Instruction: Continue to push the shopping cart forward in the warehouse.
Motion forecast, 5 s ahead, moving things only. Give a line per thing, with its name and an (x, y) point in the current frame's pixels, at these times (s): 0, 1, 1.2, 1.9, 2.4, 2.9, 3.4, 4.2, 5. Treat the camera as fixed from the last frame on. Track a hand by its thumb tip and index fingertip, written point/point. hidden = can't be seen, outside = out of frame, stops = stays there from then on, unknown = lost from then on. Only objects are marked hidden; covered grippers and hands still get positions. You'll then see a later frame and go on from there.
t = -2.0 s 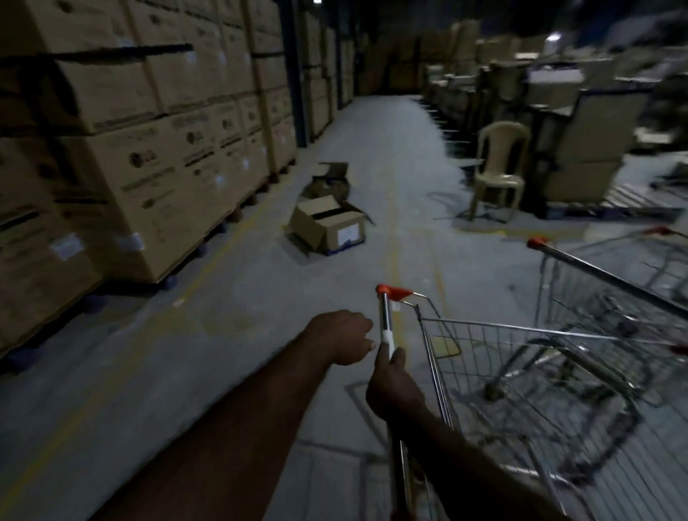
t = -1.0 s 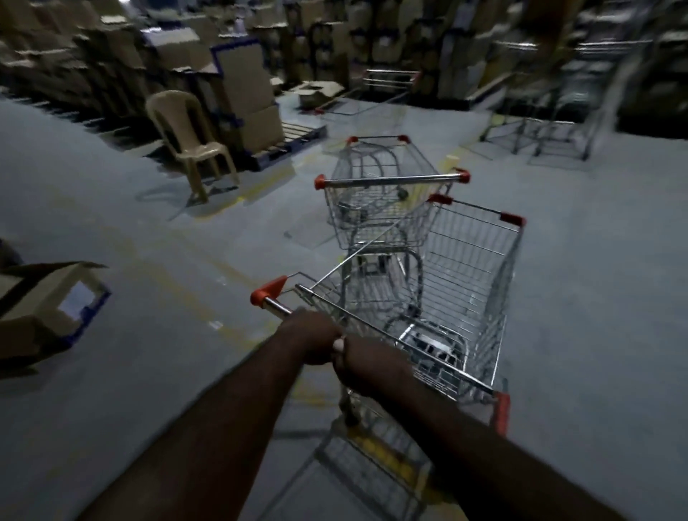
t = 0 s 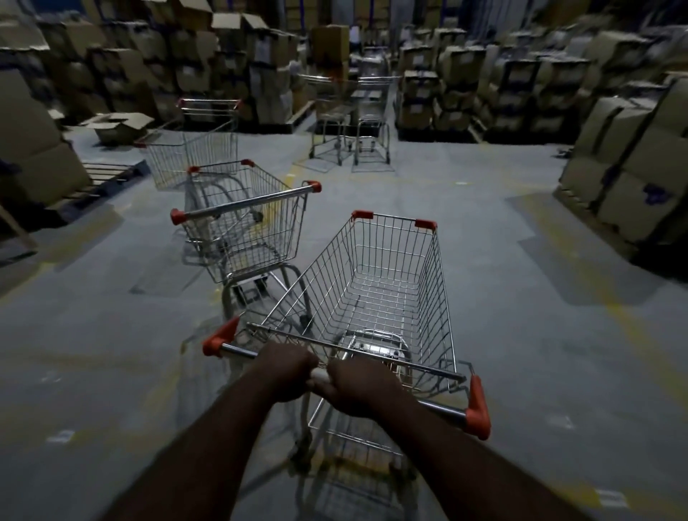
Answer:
metal shopping cart with red corners: (371, 309) (464, 210) (456, 195) (420, 144) (409, 118) (402, 106) (389, 99) (382, 85) (383, 82)
left hand: (314, 380)/(310, 368) (432, 252)/(424, 261) (410, 255)/(412, 243) (414, 177)/(403, 183) (401, 151)/(390, 155) (391, 134)/(383, 139) (381, 121)/(376, 125) (372, 101)/(369, 110) (375, 96)/(373, 100)
right hand: (311, 379)/(326, 373) (444, 252)/(467, 270) (438, 231)/(461, 251) (420, 175)/(430, 189) (408, 150)/(416, 156) (398, 136)/(405, 140) (385, 119)/(391, 124) (375, 103)/(382, 110) (374, 93)/(382, 100)

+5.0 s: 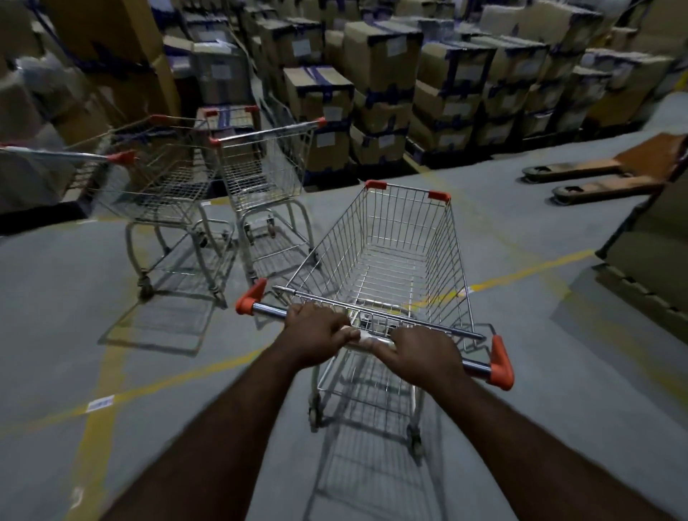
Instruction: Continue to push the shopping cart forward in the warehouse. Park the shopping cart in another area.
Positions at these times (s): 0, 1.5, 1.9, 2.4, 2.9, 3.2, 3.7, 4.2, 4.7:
metal shopping cart with red corners: (387, 277) (355, 120) (349, 107) (352, 98) (359, 94) (363, 90) (369, 93) hidden hidden
left hand: (355, 328)/(346, 330) (363, 145)/(359, 149) (361, 132)/(356, 137) (368, 123)/(363, 130) (355, 124)/(352, 131) (346, 117)/(341, 124) (310, 121)/(300, 122) (199, 223)/(163, 236) outside
right hand: (364, 341)/(396, 347) (371, 144)/(382, 152) (369, 124)/(378, 139) (373, 120)/(382, 126) (372, 119)/(377, 129) (357, 111)/(357, 114) (309, 113)/(303, 114) (202, 200)/(160, 203) outside

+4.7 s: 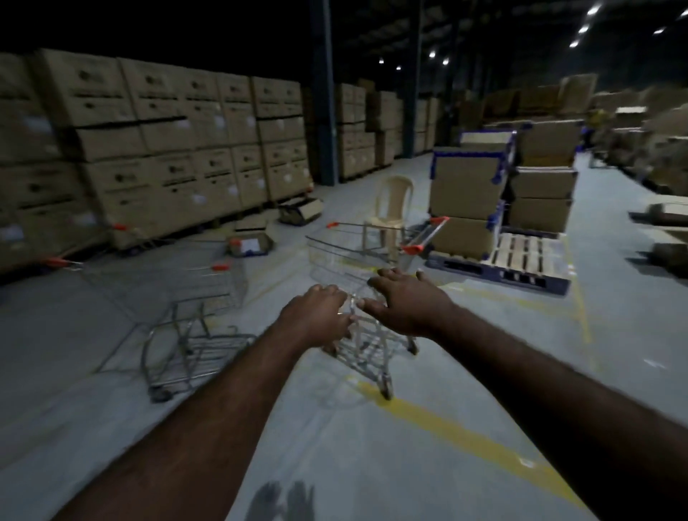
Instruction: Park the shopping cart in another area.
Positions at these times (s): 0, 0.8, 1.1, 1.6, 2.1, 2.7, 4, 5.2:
metal shopping cart with red corners: (177, 301) (177, 301) (177, 301) (177, 301) (177, 301) (195, 278) (203, 295) (156, 336)
left hand: (355, 311)/(345, 292) (222, 253)/(211, 245) (145, 249)/(136, 240) (73, 247)/(65, 241) (25, 239)/(21, 235) (64, 234)/(72, 231) (106, 234)/(111, 238) (97, 236)/(118, 246)
right hand: (357, 298)/(368, 277) (222, 246)/(227, 235) (148, 241)/(158, 234) (68, 242)/(75, 237) (30, 240)/(43, 238) (62, 242)/(83, 238) (95, 236)/(103, 245) (96, 239)/(93, 255)

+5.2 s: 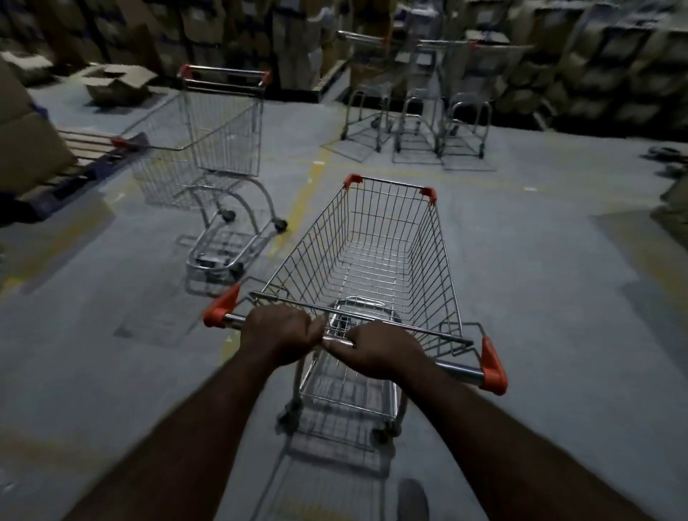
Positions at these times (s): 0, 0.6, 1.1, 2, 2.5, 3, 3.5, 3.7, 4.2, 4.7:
metal shopping cart with red corners: (371, 274) (434, 253) (469, 236) (519, 188) (539, 164) (545, 151) (548, 134) (548, 128) (543, 117) (540, 106)
left hand: (327, 317)/(299, 323) (440, 269)/(403, 279) (494, 238)/(464, 239) (548, 160)/(513, 175) (583, 130)/(550, 143) (597, 114)/(567, 124) (598, 93)/(569, 109) (598, 88)/(570, 103) (594, 77)/(575, 83) (589, 67)/(566, 79)
right hand: (322, 342)/(350, 353) (435, 278)/(462, 292) (507, 241)/(525, 257) (548, 158)/(572, 177) (586, 127)/(600, 147) (599, 111)/(611, 130) (598, 93)/(611, 107) (598, 87)/(608, 102) (594, 77)/(601, 90) (589, 65)/(598, 77)

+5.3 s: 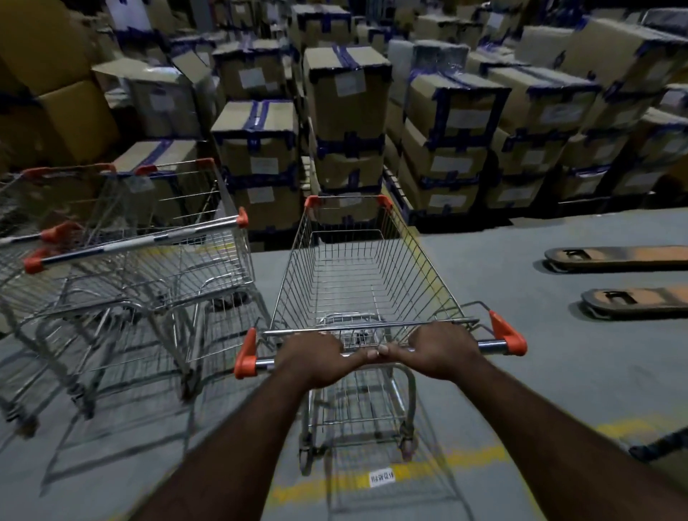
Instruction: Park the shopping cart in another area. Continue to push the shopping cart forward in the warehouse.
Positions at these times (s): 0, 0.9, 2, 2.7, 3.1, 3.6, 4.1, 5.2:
metal shopping cart with red corners: (355, 286) (363, 197) (359, 190) hidden hidden hidden hidden hidden
left hand: (379, 355)/(329, 365) (376, 227)/(346, 244) (331, 213)/(322, 218) outside unknown
right hand: (380, 349)/(430, 356) (376, 228)/(404, 236) (335, 199)/(342, 196) outside unknown

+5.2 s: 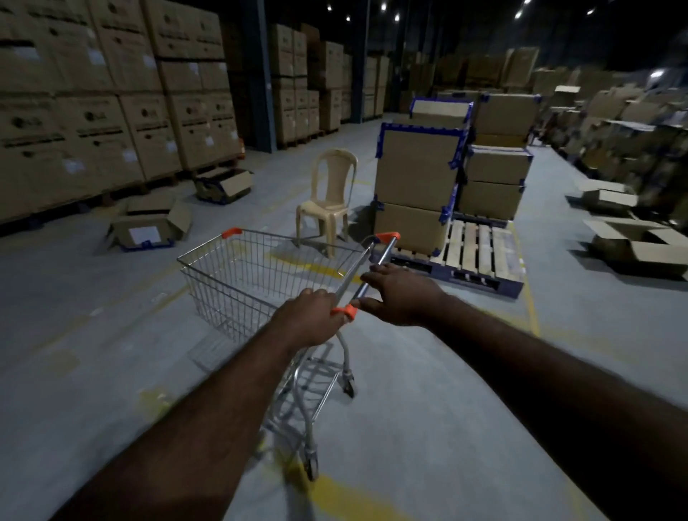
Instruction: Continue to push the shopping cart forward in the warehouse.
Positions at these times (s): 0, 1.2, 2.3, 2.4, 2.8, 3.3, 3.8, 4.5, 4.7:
metal shopping cart with one red front corner: (274, 295) (279, 299) (251, 320) (250, 329) (231, 363) (177, 425) (96, 511) outside outside
left hand: (350, 315)/(333, 308) (354, 282)/(341, 295) (376, 264)/(371, 296) (376, 261)/(372, 295) (368, 277)/(372, 314) (329, 304)/(338, 346) (274, 343)/(298, 378) (173, 478)/(205, 499) outside
right hand: (354, 299)/(362, 272) (368, 265)/(365, 271) (359, 260)/(355, 266) (357, 260)/(351, 266) (345, 274)/(335, 279) (302, 303)/(296, 304) (242, 340)/(234, 341) (96, 425)/(91, 425) (19, 508)/(22, 496)

